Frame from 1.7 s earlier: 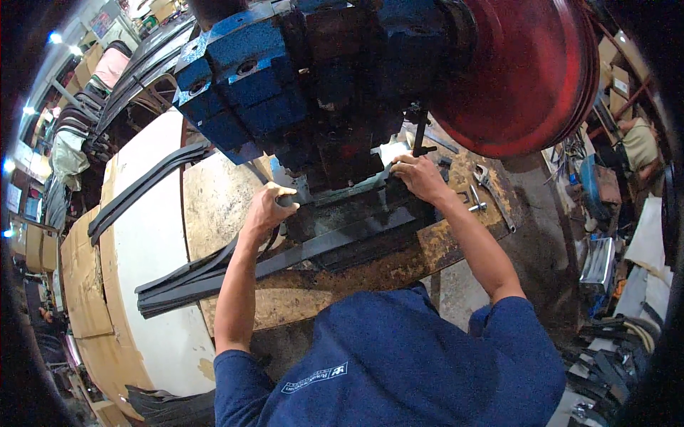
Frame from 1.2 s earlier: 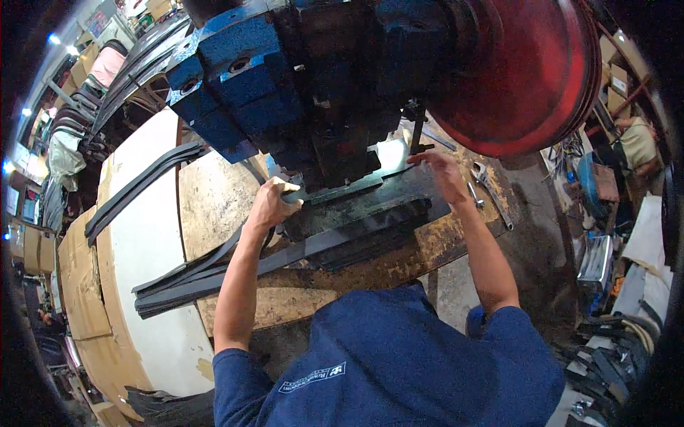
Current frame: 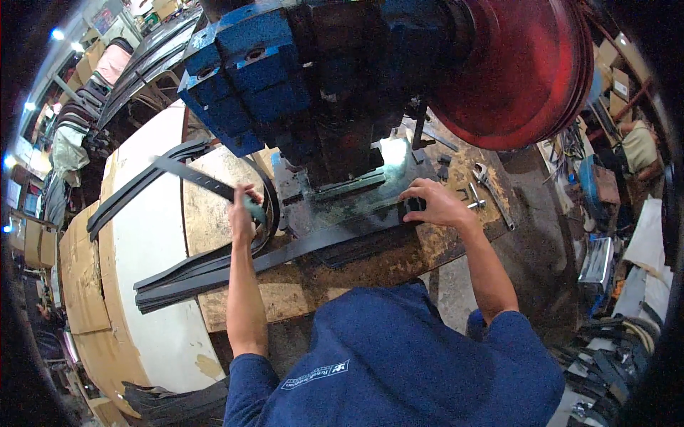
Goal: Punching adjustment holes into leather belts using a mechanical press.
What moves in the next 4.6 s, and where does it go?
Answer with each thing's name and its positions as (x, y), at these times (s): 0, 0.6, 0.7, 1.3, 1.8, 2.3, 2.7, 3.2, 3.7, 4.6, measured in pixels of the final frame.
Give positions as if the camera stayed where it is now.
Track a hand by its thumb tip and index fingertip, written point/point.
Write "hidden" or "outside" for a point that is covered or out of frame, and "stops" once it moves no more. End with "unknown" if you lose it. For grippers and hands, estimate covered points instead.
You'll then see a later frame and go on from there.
black leather belt: (258, 216) (272, 201) (271, 204) (263, 202) hidden hidden hidden hidden hidden hidden
black leather belt: (286, 252) (286, 252) (286, 252) (278, 228) (266, 204) (269, 202) (271, 199) (252, 197) (247, 226) (250, 234)
left hand: (239, 183)/(253, 187) (269, 183)/(253, 168) (266, 188)/(253, 173) (307, 223)/(304, 204) (301, 201)/(296, 186) (304, 199)/(300, 185) (303, 200)/(298, 186) (276, 198)/(265, 188) (267, 222)/(258, 214) (212, 209)/(235, 202)
right hand: (410, 220)/(406, 199) (406, 222)/(400, 198) (404, 221)/(399, 198) (396, 184)/(396, 169) (404, 169)/(400, 166) (435, 137)/(401, 155) (440, 149)/(410, 168) (394, 209)/(401, 197) (339, 228)/(323, 205) (364, 232)/(372, 182)

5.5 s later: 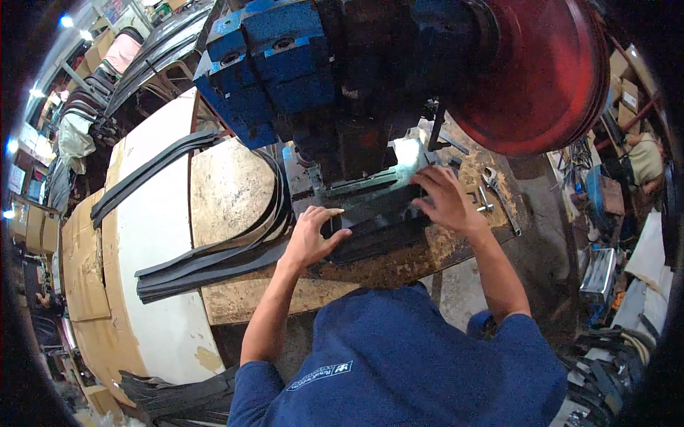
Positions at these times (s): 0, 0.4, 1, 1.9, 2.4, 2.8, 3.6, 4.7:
black leather belt: (301, 236) (282, 206) (290, 193) (289, 190) (293, 193) (290, 190) (284, 196) hidden
black leather belt: hidden (297, 247) (297, 247) (297, 247) (297, 247) (297, 247) (297, 247) (281, 195)
left hand: (343, 229)/(338, 209) (314, 201)/(307, 187) (322, 196)/(315, 180) (322, 195)/(313, 179) (325, 194)/(317, 177) (320, 194)/(314, 179) (290, 176)/(277, 166) (313, 196)/(306, 181)
right hand: (417, 203)/(416, 183) (407, 173)/(406, 165) (407, 174)/(403, 168) (446, 152)/(432, 159) (452, 139)/(420, 155) (416, 189)/(420, 186) (410, 207)/(416, 199) (409, 173)/(406, 167)

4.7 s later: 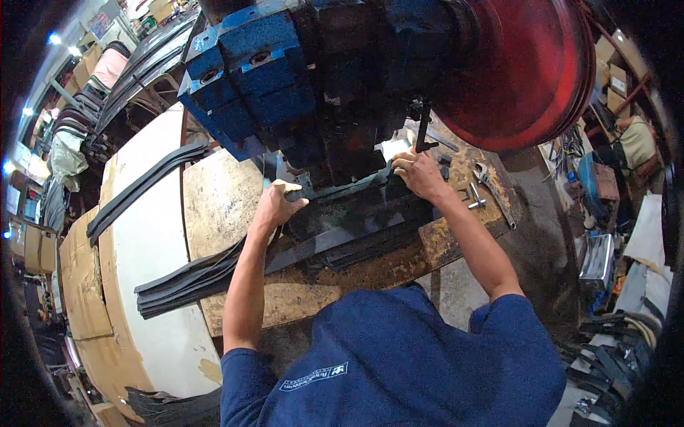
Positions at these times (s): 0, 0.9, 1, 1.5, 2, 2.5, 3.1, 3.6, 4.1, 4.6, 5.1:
black leather belt: (273, 203) (279, 199) (279, 200) (276, 201) (275, 202) (277, 199) (277, 200) (279, 197) (256, 228) (266, 200) hidden
left hand: (304, 203)/(296, 188) (309, 201)/(304, 184) (310, 201)/(306, 185) (308, 204)/(300, 189) (307, 205)/(301, 186) (307, 203)/(300, 186) (309, 202)/(303, 186) (309, 201)/(304, 186) (230, 199)/(243, 201) (269, 189)/(255, 174) (338, 240)/(331, 218)
right hand: (398, 173)/(395, 168) (433, 138)/(416, 153) (432, 139)/(409, 151) (398, 174)/(395, 167) (411, 173)/(412, 163) (336, 211)/(346, 186) (437, 136)/(408, 150) (411, 180)/(414, 173) (422, 188)/(425, 185) (417, 201)/(422, 190) (412, 203)/(411, 183)

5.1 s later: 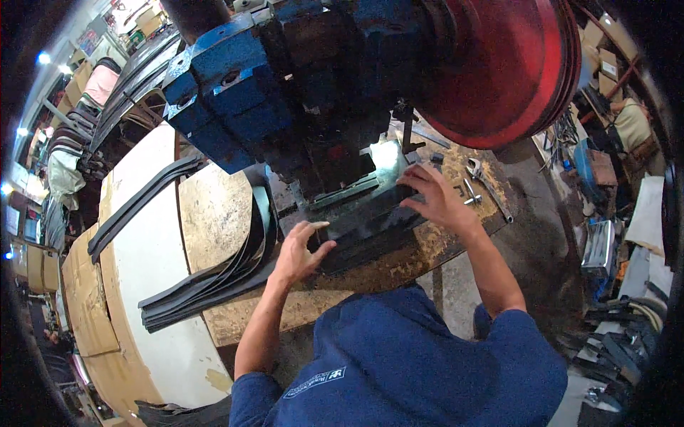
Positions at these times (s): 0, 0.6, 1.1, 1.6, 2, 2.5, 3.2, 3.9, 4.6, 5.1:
black leather belt: (291, 252) (269, 212) (272, 209) (272, 208) (271, 208) (267, 205) (266, 209) hidden hidden hidden
black leather belt: hidden (291, 263) (291, 263) (291, 263) (291, 263) (291, 263) (291, 263) (270, 225) (274, 209) (274, 208)
left hand: (333, 245)/(325, 224) (298, 210)/(291, 197) (299, 209)/(292, 195) (301, 209)/(293, 195) (300, 208)/(293, 195) (296, 208)/(283, 194) (268, 198)/(254, 189) (300, 220)/(292, 207) (302, 208)/(294, 195) (304, 208)/(295, 195)
right hand: (405, 204)/(403, 184) (399, 174)/(395, 169) (418, 153)/(401, 157) (434, 151)/(403, 171) (373, 195)/(380, 176) (378, 230)/(377, 218) (397, 227)/(392, 208) (393, 176)/(392, 165) (373, 195)/(374, 178) (386, 182)/(395, 163)

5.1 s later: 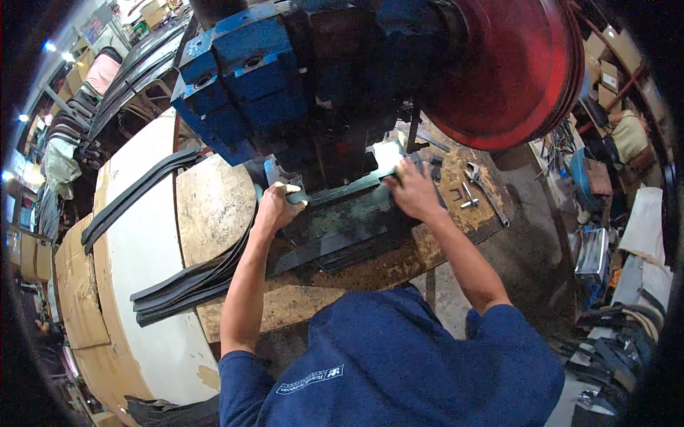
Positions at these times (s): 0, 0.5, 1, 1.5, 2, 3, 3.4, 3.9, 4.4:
black leather belt: (273, 203) (274, 202) (273, 203) (271, 203) (233, 212) (264, 211) hidden hidden hidden
black leather belt: (293, 258) (293, 258) (293, 258) (293, 258) (293, 258) (293, 258) (278, 239) (268, 205) (271, 203)
left hand: (303, 205)/(295, 191) (302, 204)/(295, 190) (302, 204)/(295, 191) (304, 207)/(293, 190) (250, 208)/(243, 197) (276, 203)/(264, 190) (310, 232)/(304, 215) (295, 206)/(291, 191) (297, 206)/(292, 191)
right hand: (386, 181)/(395, 163) (432, 144)/(401, 153) (348, 205)/(356, 183) (372, 206)/(375, 201) unknown

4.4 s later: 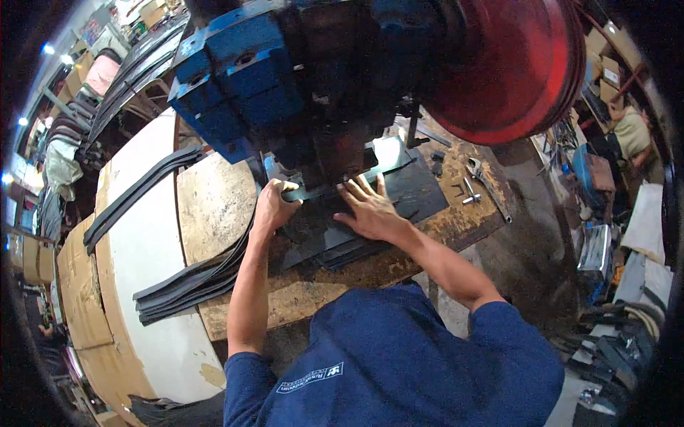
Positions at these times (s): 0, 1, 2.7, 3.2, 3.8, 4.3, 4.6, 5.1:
black leather belt: (295, 256) (295, 256) (300, 245) (267, 210) (272, 202) stops
left hand: (298, 203)/(293, 188) (299, 203)/(294, 188) (339, 241)/(333, 221) (299, 206)/(291, 192) (301, 204)/(295, 189) stops
right hand: (342, 213)/(348, 184) (398, 171)/(399, 169) (393, 224)/(391, 199) (393, 172)/(388, 164) (378, 188)/(378, 171) (429, 140)/(400, 148) (433, 147)/(395, 165) (351, 210)/(352, 190)

